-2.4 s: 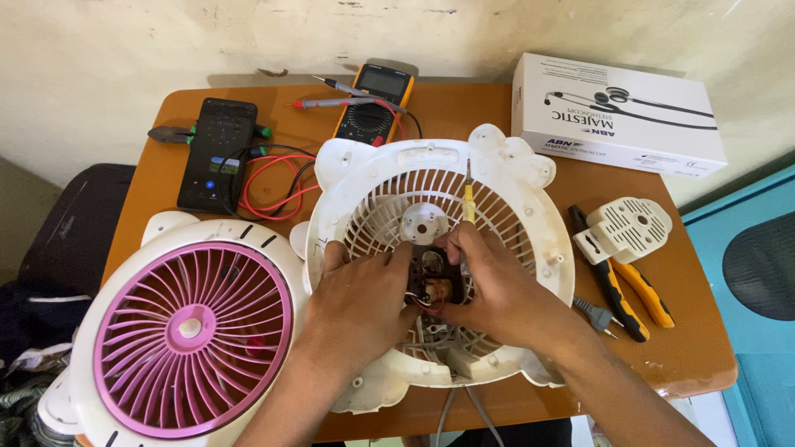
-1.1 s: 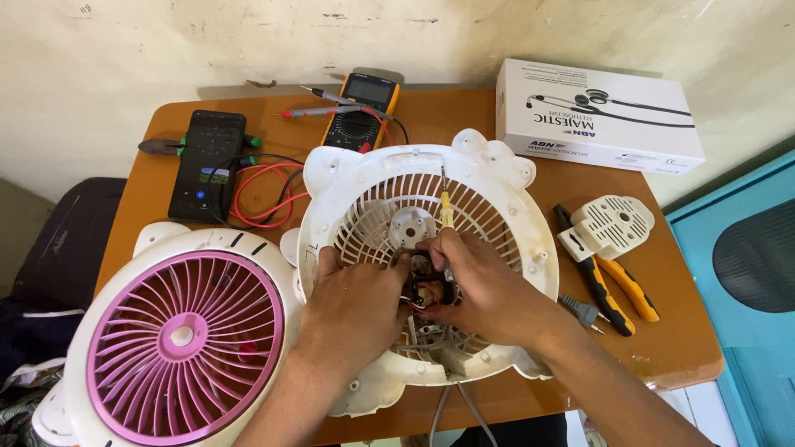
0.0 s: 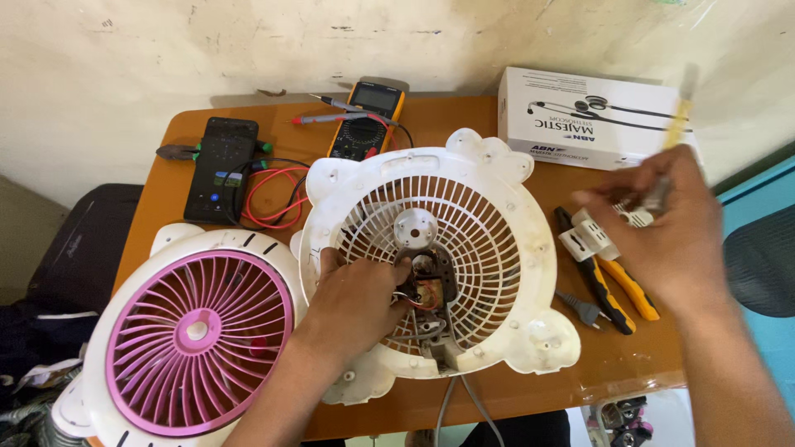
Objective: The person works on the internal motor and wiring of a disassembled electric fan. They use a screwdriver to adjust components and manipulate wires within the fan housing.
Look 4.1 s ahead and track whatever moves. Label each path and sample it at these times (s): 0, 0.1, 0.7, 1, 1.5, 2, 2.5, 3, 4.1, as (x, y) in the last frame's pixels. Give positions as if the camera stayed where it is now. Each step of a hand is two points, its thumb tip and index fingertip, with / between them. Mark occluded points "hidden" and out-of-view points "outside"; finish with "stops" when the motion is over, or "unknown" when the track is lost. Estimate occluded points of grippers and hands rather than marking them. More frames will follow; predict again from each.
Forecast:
yellow tester screwdriver: (674, 130) (696, 170) (692, 193) (706, 198) (601, 151) (447, 198) (452, 191) (682, 112) (449, 248)
white slotted motor cover: (602, 231) (607, 232) (614, 222) (638, 222) (529, 250) (422, 278) (426, 265) (598, 172) (570, 225)
fan motor with copper coil and wires: (427, 286) (428, 289) (427, 284) (427, 280) (427, 280) (401, 271) (373, 261) (422, 279) (419, 275)
left hand: (403, 309)/(407, 269) (401, 310)/(405, 279) (574, 249)/(580, 218) (626, 242)/(613, 208) (483, 216)/(480, 169) (396, 276)/(390, 242) (394, 265)/(392, 240) (404, 271)/(405, 233) (378, 278)/(387, 272)
right hand: (589, 201)/(638, 188) (607, 226)/(661, 206) (586, 259)/(642, 216) (595, 259)/(654, 222) (534, 304)/(575, 228) (443, 326)/(442, 250) (448, 315)/(451, 248) (606, 227)/(644, 169) (425, 260)/(426, 234)

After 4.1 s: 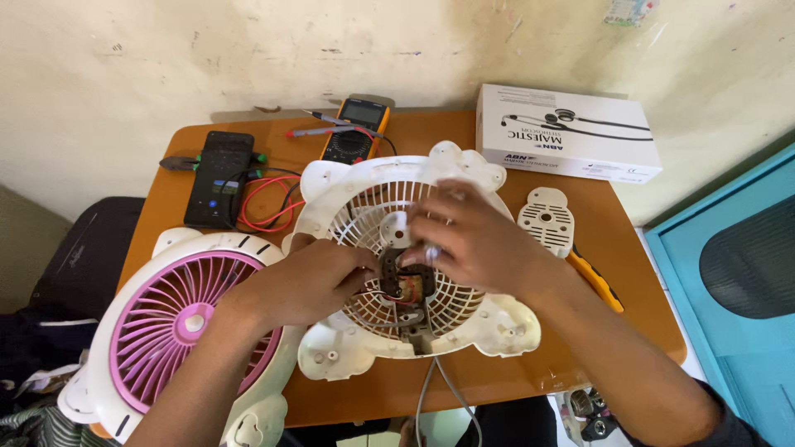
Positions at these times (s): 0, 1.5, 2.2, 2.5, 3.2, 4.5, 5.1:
yellow tester screwdriver: (431, 253) hidden hidden hidden (409, 247) (445, 216) (459, 189)
fan motor with copper coil and wires: (407, 281) (403, 283) (410, 292) (415, 294) (414, 288) (410, 276) (402, 247)
left hand: (368, 283)/(376, 278) (365, 308)/(381, 289) (370, 314)/(385, 297) (381, 318)/(398, 298) (371, 304)/(386, 288) (422, 231)/(413, 182) (414, 205)/(417, 211)
right hand: (410, 265)/(409, 241) (397, 286)/(405, 250) (388, 262)/(403, 240) (397, 262)/(411, 248) (408, 265)/(407, 249) (430, 239)/(415, 229) (431, 206)/(411, 205)

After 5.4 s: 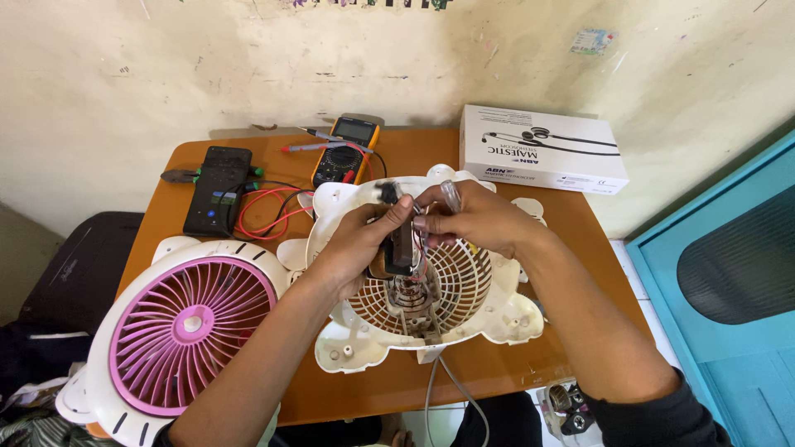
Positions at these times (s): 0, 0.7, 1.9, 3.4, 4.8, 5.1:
yellow tester screwdriver: (452, 199) (445, 224) (422, 245) (451, 258) (467, 236) (441, 227)
fan motor with copper coil and wires: (396, 248) (404, 258) (367, 263) (401, 253) (403, 255) (396, 257)
left hand: (405, 200)/(413, 216) (410, 242)/(419, 224) (352, 226)/(371, 229) (385, 208)/(400, 216) (384, 243)/(396, 220) (382, 236)/(398, 225)
right hand: (420, 225)/(413, 219) (421, 223)/(409, 215) (403, 279)/(404, 275) (412, 239)/(406, 239) (439, 203)/(446, 208) (437, 246)/(444, 207)

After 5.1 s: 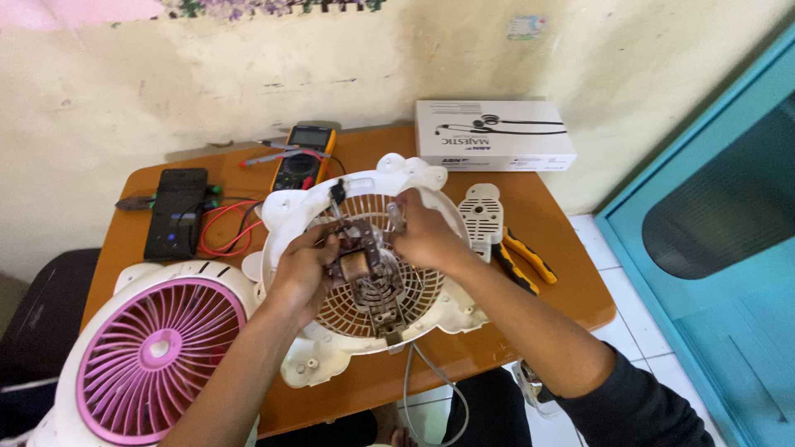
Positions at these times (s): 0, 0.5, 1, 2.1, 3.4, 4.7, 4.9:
yellow tester screwdriver: (396, 219) (401, 260) stops
fan motor with copper coil and wires: (355, 253) (363, 262) (372, 273) (384, 287) stops
small black motor bracket: hidden hidden hidden hidden hidden (491, 372) (471, 338)
left hand: (336, 234)/(351, 222) (344, 250)/(354, 230) (356, 259)/(367, 245) (383, 266)/(374, 248) (562, 380)/(559, 367) (512, 396)/(517, 380) (488, 385)/(469, 340)
right hand: (394, 237)/(397, 199) (417, 250)/(410, 236) (423, 298)/(421, 285) (420, 297)/(415, 287) (586, 390)/(587, 386) (526, 375)/(521, 360) (503, 334)/(503, 330)

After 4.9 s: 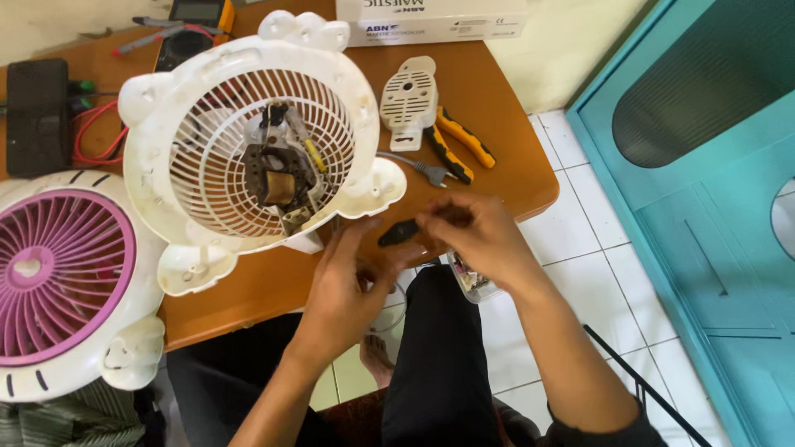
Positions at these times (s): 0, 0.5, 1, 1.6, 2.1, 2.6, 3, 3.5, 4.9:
small black motor bracket: (399, 232) (405, 214) stops
small black motor bracket: hidden hidden hidden hidden (431, 248) (258, 172) (424, 222) (442, 212) (274, 109)
left hand: (402, 271)/(384, 228) (421, 249)/(417, 239) (506, 264)/(500, 247) (507, 272)/(506, 257) (392, 239)/(399, 220) (222, 164)/(232, 145) (388, 271)/(384, 252) (385, 238)/(383, 224) (260, 165)/(250, 146)
right hand: (421, 220)/(424, 217) (454, 229)/(458, 216) (513, 274)/(513, 255) (518, 262)/(516, 242) (438, 222)/(424, 212) (292, 180)/(282, 158) (447, 231)/(440, 211) (459, 227)/(450, 208) (287, 112)/(288, 103)

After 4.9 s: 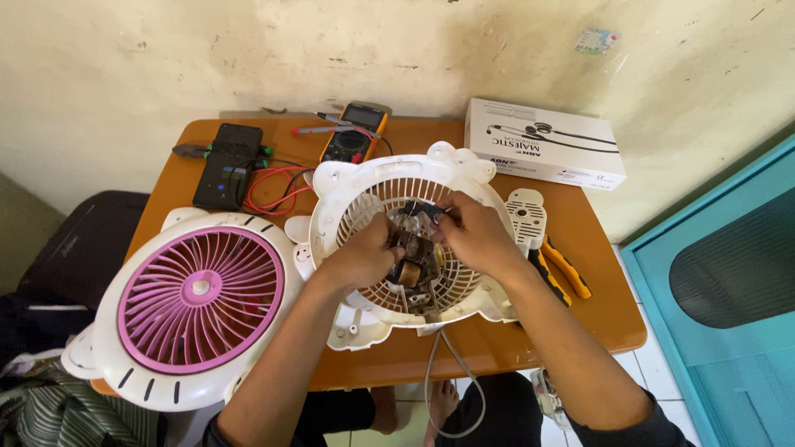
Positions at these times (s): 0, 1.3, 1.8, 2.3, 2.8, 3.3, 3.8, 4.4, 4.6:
fan motor with copper coil and wires: (409, 262) (406, 255) (406, 252) (403, 250) (397, 246) (396, 243) (403, 251) stops
small black motor bracket: (430, 211) (431, 195) (435, 195) (445, 190) (448, 199) (421, 228) (425, 230) hidden hidden
left hand: (401, 250)/(393, 232) (395, 235)/(398, 228) (398, 224)/(406, 220) (393, 219)/(399, 223) (382, 216)/(393, 219) (382, 216)/(392, 215) (394, 225)/(386, 211) (392, 226)/(399, 226) (396, 229)/(396, 224)
right hand: (442, 217)/(439, 208) (434, 195)/(425, 195) (438, 197)/(432, 192) (445, 190)/(437, 186) (446, 195)/(443, 196) (425, 227)/(415, 220) (427, 222)/(421, 223) (425, 232)/(419, 229) (423, 235)/(418, 232)

